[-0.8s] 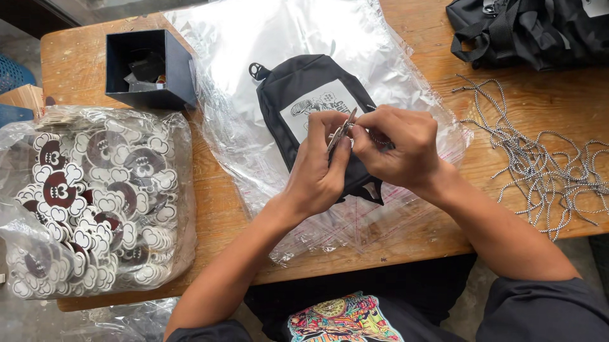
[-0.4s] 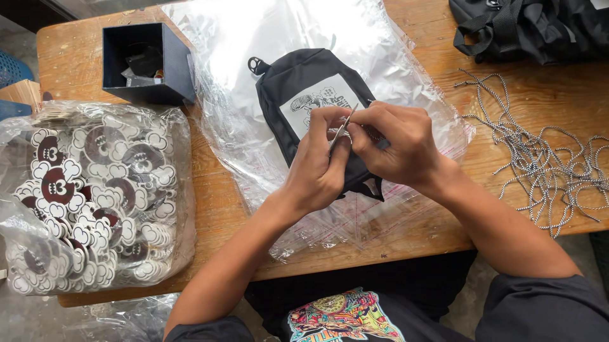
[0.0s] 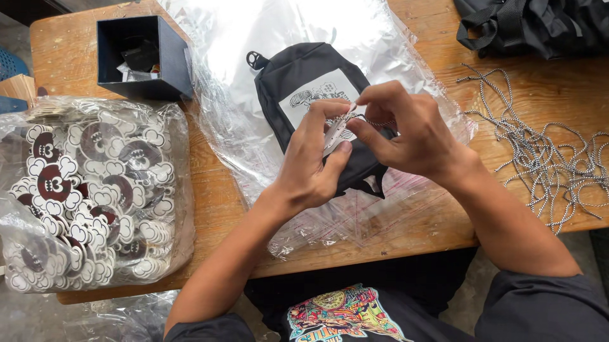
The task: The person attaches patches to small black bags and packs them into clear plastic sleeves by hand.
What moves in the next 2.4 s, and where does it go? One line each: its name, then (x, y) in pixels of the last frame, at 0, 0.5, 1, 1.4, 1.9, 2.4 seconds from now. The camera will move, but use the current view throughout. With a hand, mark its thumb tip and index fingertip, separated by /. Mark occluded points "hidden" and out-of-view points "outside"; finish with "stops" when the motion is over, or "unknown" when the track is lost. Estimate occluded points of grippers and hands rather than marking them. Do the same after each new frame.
die-cut skull hang tag: (339, 131) (336, 128) (328, 91) (334, 111) (459, 113) hidden
black-and-white striped cord: (369, 121) (344, 130) (352, 94) (403, 94) hidden hidden
left hand: (347, 141)/(348, 109) (343, 123)/(342, 128) (280, 93)/(282, 96) (333, 102)/(331, 107) (363, 192)/(384, 166) (350, 173)/(359, 157)
right hand: (354, 116)/(354, 106) (352, 119)/(337, 121) (400, 82)/(398, 81) (435, 66)/(420, 71) (455, 103)/(461, 116) (379, 174)/(386, 177)

